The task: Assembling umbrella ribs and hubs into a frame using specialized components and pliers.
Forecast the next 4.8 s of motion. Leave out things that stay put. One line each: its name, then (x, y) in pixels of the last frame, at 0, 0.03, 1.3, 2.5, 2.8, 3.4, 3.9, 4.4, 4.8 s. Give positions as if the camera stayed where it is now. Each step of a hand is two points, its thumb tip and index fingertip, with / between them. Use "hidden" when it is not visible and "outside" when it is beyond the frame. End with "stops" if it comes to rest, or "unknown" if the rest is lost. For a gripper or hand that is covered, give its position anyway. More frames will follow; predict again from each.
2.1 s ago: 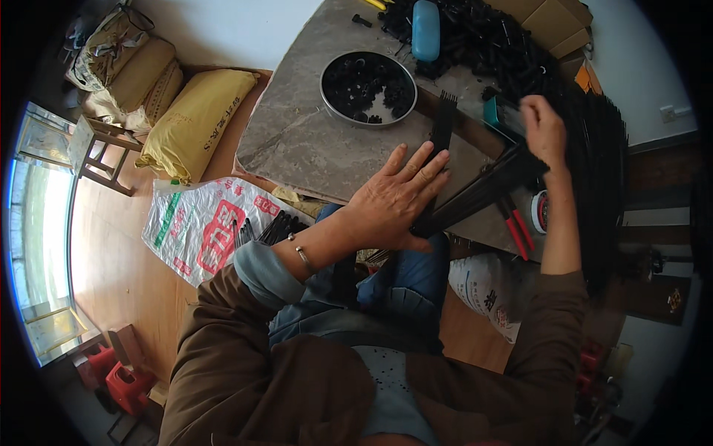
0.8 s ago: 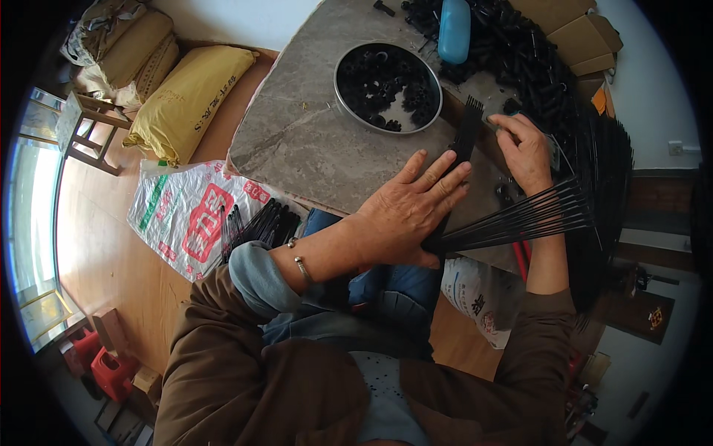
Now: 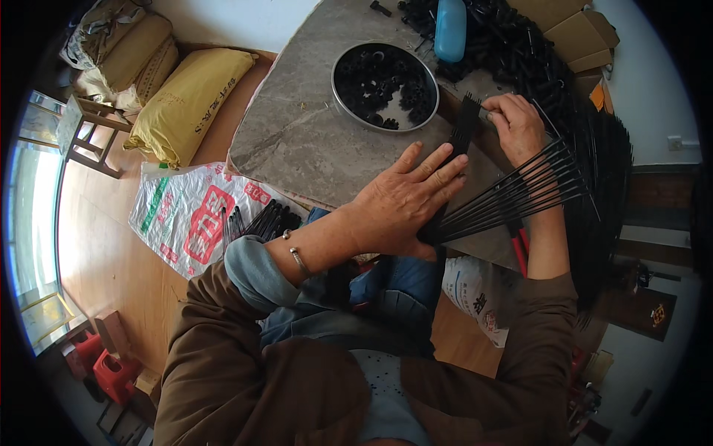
bundle of black umbrella ribs: (442, 229) (442, 228) hidden (436, 236) (435, 236) (434, 238) (434, 238) (433, 245) (433, 248)
thin metal wire: (582, 178) (581, 178) hidden (557, 209) (557, 210) (559, 210) (558, 210) (573, 226) (574, 226)
thin metal wire: hidden hidden hidden hidden hidden hidden (539, 141) (500, 130) (506, 133)
right hand: (497, 114)/(493, 107) (496, 113)/(492, 106) (507, 122)/(505, 117) (537, 137)/(539, 133) (545, 121)/(546, 120) (543, 140)/(545, 137) (546, 140)/(548, 140) (498, 122)/(493, 116) (506, 126)/(499, 121)

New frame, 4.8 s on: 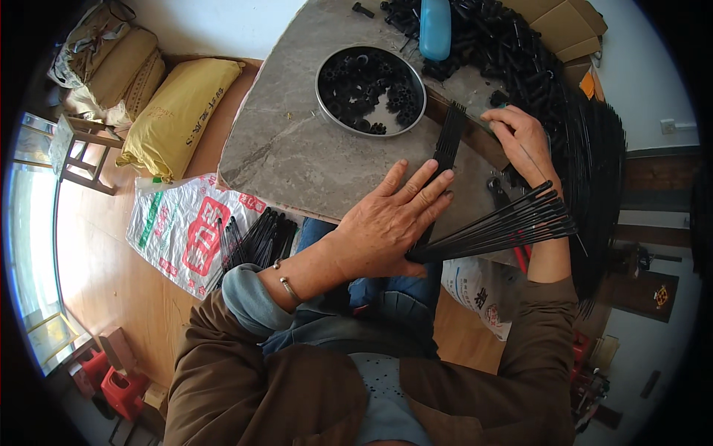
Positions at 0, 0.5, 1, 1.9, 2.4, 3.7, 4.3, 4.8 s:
bundle of black umbrella ribs: (428, 250) (428, 249) (428, 249) (427, 247) (437, 190) (464, 202) (384, 268) (416, 334)
thin metal wire: (569, 220) (570, 219) (571, 219) hidden hidden hidden hidden (437, 278)
thin metal wire: (496, 128) (491, 128) (476, 115) (469, 107) hidden hidden hidden (441, 273)
right hand: (496, 122)/(488, 117) (492, 121)/(484, 116) (484, 112)/(477, 109) (479, 110)/(474, 88) (440, 170)/(432, 144) (372, 296)/(366, 270) (356, 323)/(347, 310) (575, 420)/(553, 428)

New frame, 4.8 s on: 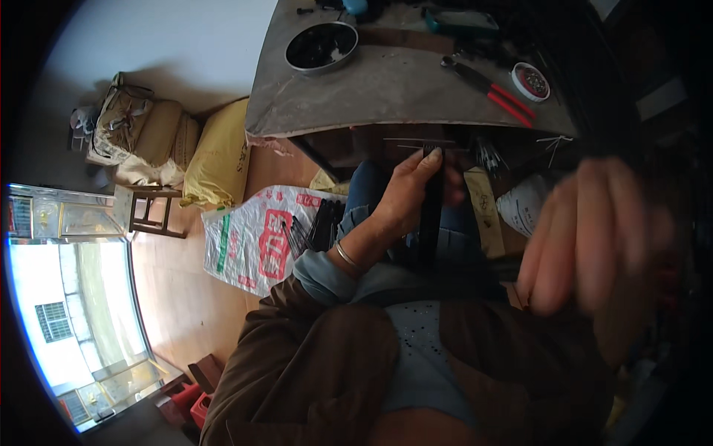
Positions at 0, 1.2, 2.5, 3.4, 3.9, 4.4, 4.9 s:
bundle of black umbrella ribs: (431, 212) (422, 211) (443, 188) (447, 184) (434, 199) (412, 231) (406, 235)
black plastic umbrella hub: hidden hidden hidden (372, 17) (398, 22) (357, 146) (359, 145)
thin metal wire: (421, 146) (449, 158) hidden hidden hidden hidden (425, 164)
thin metal wire: (421, 140) (449, 150) hidden hidden hidden (418, 156) (418, 155)
left hand: (436, 151)/(454, 157) (382, 102)/(419, 130) outside (363, 19)/(372, 15) (420, 35)/(422, 34) (381, 143)/(387, 132) (384, 140)/(389, 131)
right hand: (638, 191)/(591, 189) (416, 182)/(396, 189) (443, 163)/(430, 171) (448, 157)/(443, 179) (436, 162)/(426, 183) (410, 183)/(395, 189) (405, 184)/(390, 189)

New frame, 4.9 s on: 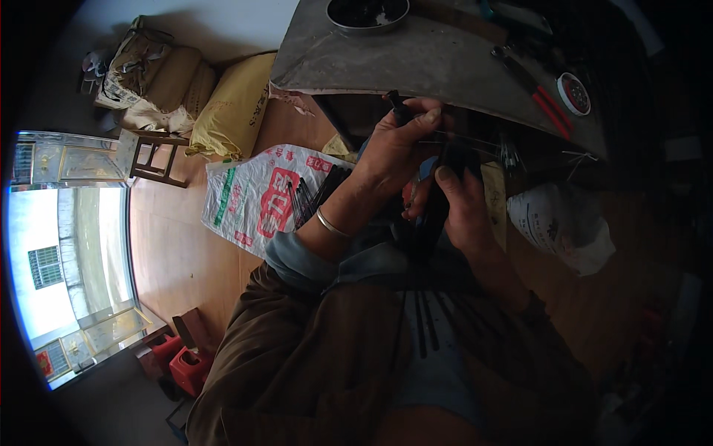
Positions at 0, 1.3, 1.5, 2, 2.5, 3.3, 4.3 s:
black plastic umbrella hub: (401, 113) (392, 102) (391, 104) (401, 106) (390, 109) (399, 120) (395, 134)
left hand: (429, 113)/(436, 106) (428, 110)/(432, 106) (425, 110)/(429, 107) (436, 116)/(435, 124) (428, 110)/(427, 122) (432, 128)/(426, 135) (432, 147)/(431, 134)
right hand: (445, 164)/(425, 166) (433, 163)/(427, 158) (429, 168)/(424, 161) (431, 168)/(423, 163) (429, 167)/(420, 168) (438, 166)/(428, 168) (440, 166)/(430, 164)

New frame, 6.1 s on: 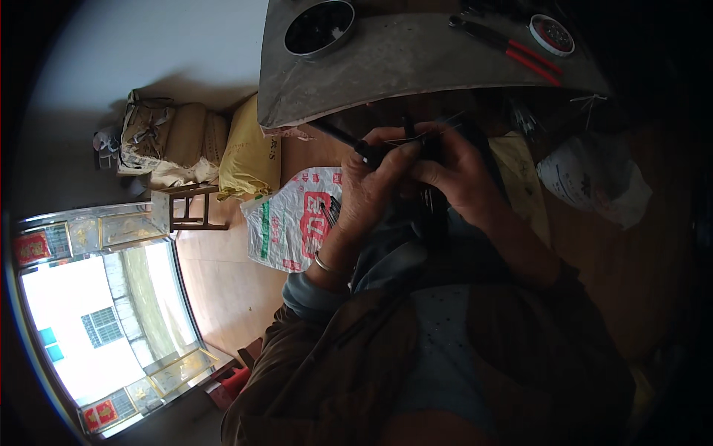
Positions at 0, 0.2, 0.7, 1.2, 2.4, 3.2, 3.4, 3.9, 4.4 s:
black plastic umbrella hub: (367, 153) (329, 132) (377, 98) (403, 102) (407, 98) (402, 105) (410, 100) (406, 103) (401, 105)
thin metal wire: (423, 134) (421, 130) (423, 126) (423, 125) (420, 123) (428, 122) (437, 117) (437, 124) (425, 126)
left hand: (405, 147)/(408, 137) (345, 108)/(383, 113) (359, 67)/(406, 89) (396, 88)/(416, 87) (402, 90)/(417, 78) (392, 94)/(415, 90) (400, 115)/(408, 105) (413, 142)/(410, 118) (404, 143)/(408, 119)
right hand: (411, 164)/(407, 141) (406, 165)/(403, 134) (410, 153)/(406, 146) (407, 152)/(407, 153) (412, 150)/(411, 152) (416, 147)/(412, 153) (421, 145)/(414, 148) (417, 156)/(419, 157) (414, 164)/(411, 158)

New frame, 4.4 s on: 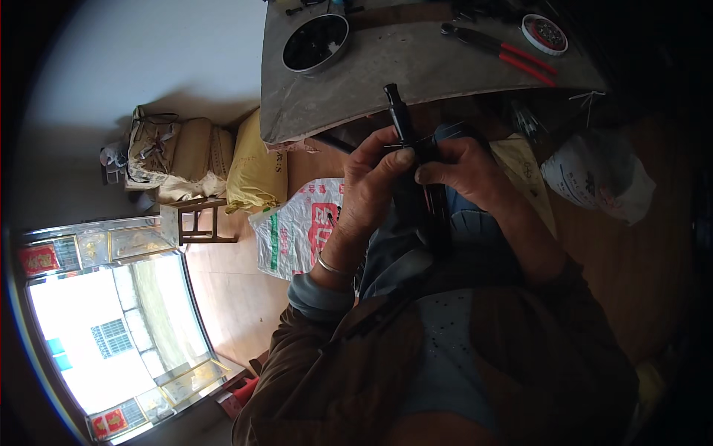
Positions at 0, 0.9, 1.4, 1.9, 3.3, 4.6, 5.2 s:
bundle of black umbrella ribs: (431, 212) (433, 206) (419, 177) (408, 179) (407, 182) (405, 191) (408, 194)
black plastic umbrella hub: (401, 117) (408, 115) (417, 81) (394, 86) (383, 93) (384, 103) (396, 100)
thin metal wire: (426, 137) hidden hidden (426, 117) (419, 119) (412, 127) hidden
left hand: (405, 155)/(408, 131) (407, 155)/(409, 119) (417, 115)/(399, 92) (400, 118)/(395, 99) (405, 123)/(399, 113) (376, 127)/(392, 116) (392, 128)/(406, 120)
right hand: (416, 175)/(413, 169) (419, 164)/(404, 159) (415, 119)/(413, 113) (411, 133)/(418, 119) (405, 140)/(408, 142) (401, 150)/(409, 160) (411, 149)/(411, 158)

